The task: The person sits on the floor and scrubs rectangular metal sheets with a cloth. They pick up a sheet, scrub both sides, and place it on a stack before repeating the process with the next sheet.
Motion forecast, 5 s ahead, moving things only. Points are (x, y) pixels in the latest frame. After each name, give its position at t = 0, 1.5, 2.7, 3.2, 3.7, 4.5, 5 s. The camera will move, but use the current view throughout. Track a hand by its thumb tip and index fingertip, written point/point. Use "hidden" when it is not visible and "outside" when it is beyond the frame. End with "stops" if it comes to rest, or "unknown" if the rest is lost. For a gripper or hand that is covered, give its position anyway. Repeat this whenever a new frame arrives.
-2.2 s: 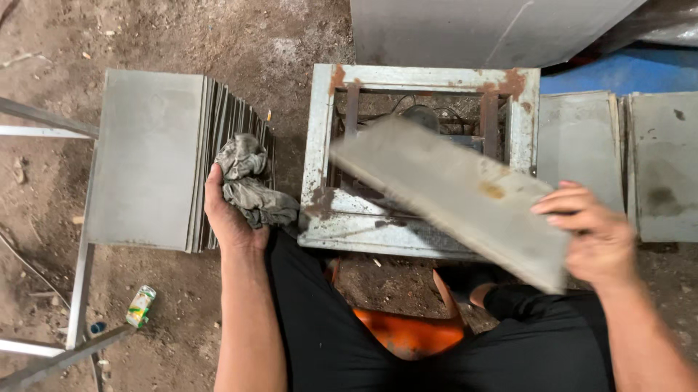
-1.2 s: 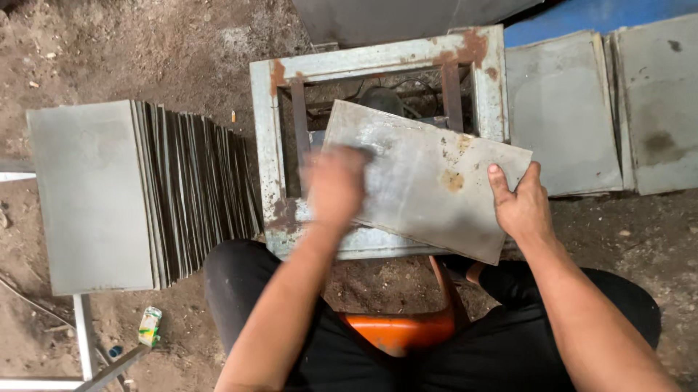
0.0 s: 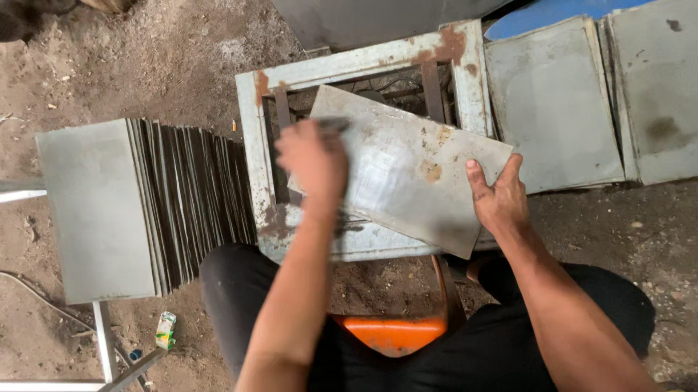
crumpled grey cloth: (330, 133) (452, 168) (432, 145) (428, 140) (470, 170) (531, 144) (633, 217)
grey metal sheet with orange rust spot: (401, 169) (427, 216) (401, 196) (396, 195) (398, 192) (409, 187) (483, 198)
left hand: (327, 131)/(325, 127) (466, 208)/(467, 192) (375, 257)/(329, 192) (374, 257)/(326, 193) (379, 257)/(330, 190) (373, 244)/(301, 204) (368, 235)/(339, 228)
right hand: (470, 165)/(504, 162) (497, 178)/(518, 186) (421, 166)/(432, 148) (411, 168)/(434, 130) (463, 191)/(470, 199) (516, 154)/(540, 130) (588, 200)/(619, 162)

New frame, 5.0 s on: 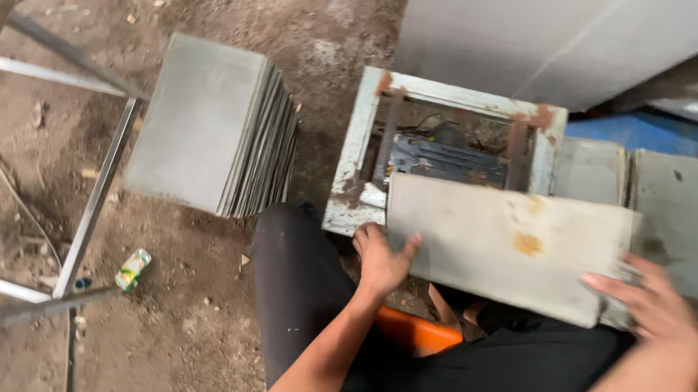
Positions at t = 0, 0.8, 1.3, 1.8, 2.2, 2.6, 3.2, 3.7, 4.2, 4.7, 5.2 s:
crumpled grey cloth: (619, 305) (457, 151) (258, 36) (360, 15) (399, 169) (394, 222) (374, 224) (349, 193) (405, 151) (386, 160) (391, 162)
grey metal sheet with orange rust spot: (507, 248) (340, 184) (236, 127) (222, 126) (189, 119) stops
grey metal sheet with small stains: (589, 171) (589, 171) (589, 171) (589, 171) (589, 171) (579, 191) (591, 212) (630, 201) (477, 197) (465, 197) (466, 200)
left hand: (414, 239)/(380, 227) (233, 227)/(232, 209) (206, 194)/(199, 215) (193, 193)/(174, 220) (399, 185)/(389, 166) (392, 218)/(390, 202) (365, 211)/(374, 210) (335, 180)/(352, 174) (405, 169)/(405, 138) (394, 182)/(408, 165) (397, 182)/(411, 168)
right hand: (589, 280)/(615, 260) (431, 143)/(440, 107) (258, 58)/(251, 25) (352, 2)/outside (449, 177)/(423, 152) (576, 212)/(605, 244) (609, 255)/(607, 264) (692, 262)/outside (530, 217)/(556, 229) (516, 220)/(540, 231) (514, 219)/(539, 232)

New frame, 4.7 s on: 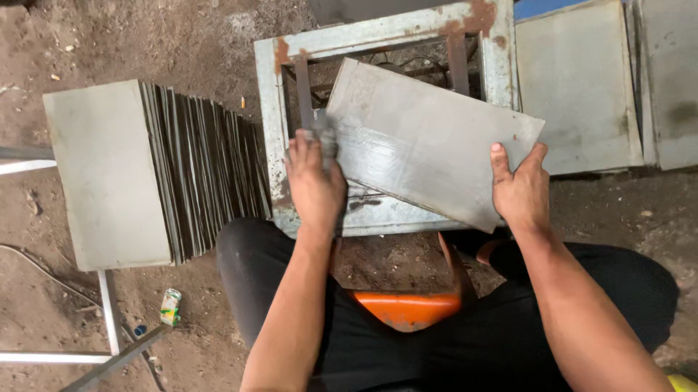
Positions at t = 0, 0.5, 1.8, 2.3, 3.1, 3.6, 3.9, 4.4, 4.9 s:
crumpled grey cloth: (322, 139) (333, 136) (429, 90) (405, 107) (320, 89) (332, 73) (487, 148) (478, 185) (380, 160)
grey metal sheet with small stains: (428, 144) (429, 145) (417, 154) (422, 156) (420, 157) (426, 155) (413, 154) (415, 154) (407, 161)
left hand: (339, 159)/(348, 135) (348, 155)/(357, 134) (426, 113)/(436, 86) (405, 117)/(405, 113) (333, 99)/(325, 79) (352, 92)/(350, 71) (475, 165)/(479, 145) (465, 205)/(461, 186) (366, 152)/(355, 144)
right hand: (494, 147)/(530, 148) (492, 147)/(529, 149) (492, 147)/(524, 148) (492, 149)/(523, 145) (494, 149)/(523, 151) (493, 147)/(525, 147) (497, 146)/(526, 143) (494, 142)/(527, 143) (484, 129)/(543, 102)

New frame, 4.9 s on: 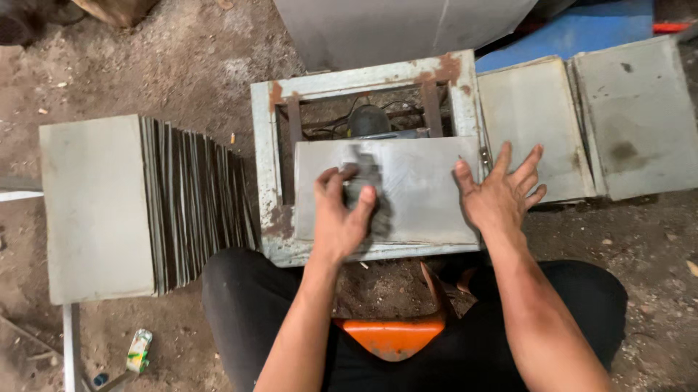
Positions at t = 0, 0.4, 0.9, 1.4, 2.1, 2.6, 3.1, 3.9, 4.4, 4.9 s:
crumpled grey cloth: (365, 191) (352, 193) (351, 163) (432, 114) (405, 180) (512, 142) (490, 108) (610, 187) (491, 159) (500, 141)
grey metal sheet with small stains: (390, 191) (390, 187) (411, 172) (409, 172) (410, 166) (405, 169) (405, 170) (424, 182) (418, 196) (408, 198)
left hand: (352, 183)/(341, 176) (352, 236)/(309, 187) (382, 251)/(336, 196) (382, 248)/(337, 191) (379, 248)/(335, 189) (378, 249)/(336, 190) (378, 252)/(337, 192) (348, 210)/(369, 204) (354, 248)/(325, 178) (356, 252)/(325, 186)
right hand: (457, 164)/(506, 142) (348, 207)/(354, 197) (360, 167)/(359, 160) (423, 139)/(418, 131) (424, 190)/(417, 189) (490, 164)/(493, 154) (489, 117)/(503, 105) (646, 156)/(648, 162) (477, 155)/(499, 155) (501, 136)/(510, 136)

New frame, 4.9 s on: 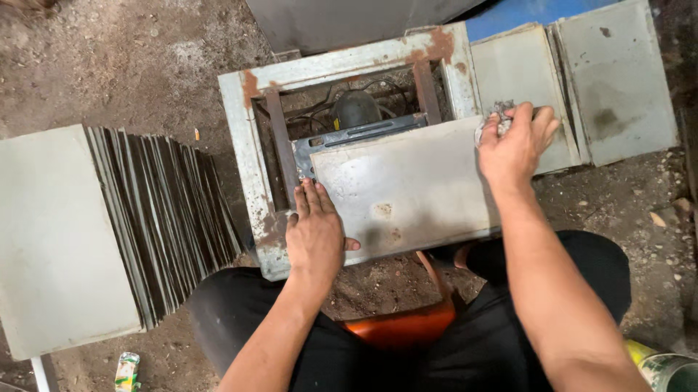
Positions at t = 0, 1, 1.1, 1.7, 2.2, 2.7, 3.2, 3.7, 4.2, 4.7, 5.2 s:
crumpled grey cloth: (496, 120) (509, 148) (504, 145) (481, 126) (492, 104) (385, 161) (309, 178) (317, 112) (356, 108) (389, 181) (402, 204)
grey metal sheet with small stains: (406, 187) (392, 167) (391, 166) (389, 166) (396, 165) (411, 159) (413, 160) (419, 165) (417, 161) (409, 161) (569, 121)
left hand: (357, 249)/(316, 183) (351, 250)/(316, 228) (348, 251)/(313, 234) (348, 250)/(313, 225) (340, 237)/(305, 221) (406, 172)/(385, 144) (319, 180)/(315, 174) (329, 121)/(318, 112) (359, 123)/(360, 110) (389, 191)/(392, 183) (386, 184)/(376, 178)
right hand: (496, 114)/(507, 114) (495, 158)/(499, 149) (499, 148)/(506, 144) (456, 137)/(459, 131) (496, 106)/(511, 98) (469, 124)/(505, 113) (464, 138)/(501, 141) (472, 141)/(500, 145) (473, 139)/(501, 146) (468, 134)/(493, 143) (678, 107)/(666, 133)

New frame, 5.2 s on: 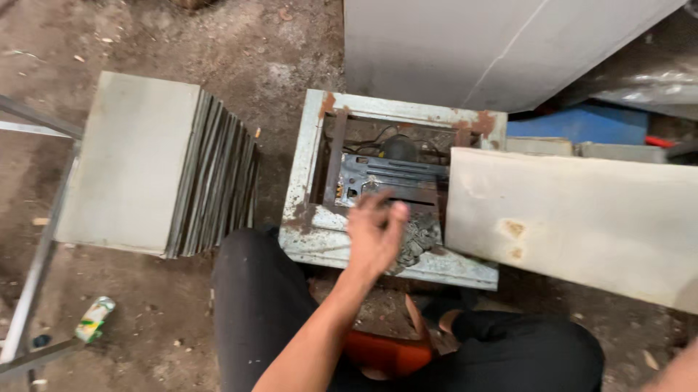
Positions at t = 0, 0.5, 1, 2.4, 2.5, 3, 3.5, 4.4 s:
crumpled grey cloth: (414, 237) (414, 237) (414, 237) (409, 243) (401, 244) (396, 241) (395, 233) (463, 251)
grey metal sheet with small stains: (578, 223) (492, 207) (208, 176) (120, 157) stops
metal sheet with yellowed edges: (538, 147) (538, 147) (538, 147) (538, 147) (593, 180) (636, 208) (697, 221) (447, 201)
left hand: (409, 210)/(400, 208) (321, 229)/(326, 188) (136, 244)/(133, 246) (423, 264)/(413, 208) (415, 267)/(404, 212) (400, 261)/(402, 211) (396, 245)/(396, 213) (456, 275)/(464, 236)
right hand: (676, 240)/(664, 262) (621, 196)/(627, 197) (223, 111)/(220, 74) (569, 246)/(558, 266) (550, 242)/(536, 259) (570, 266)/(570, 275) outside (475, 229)/(506, 243)

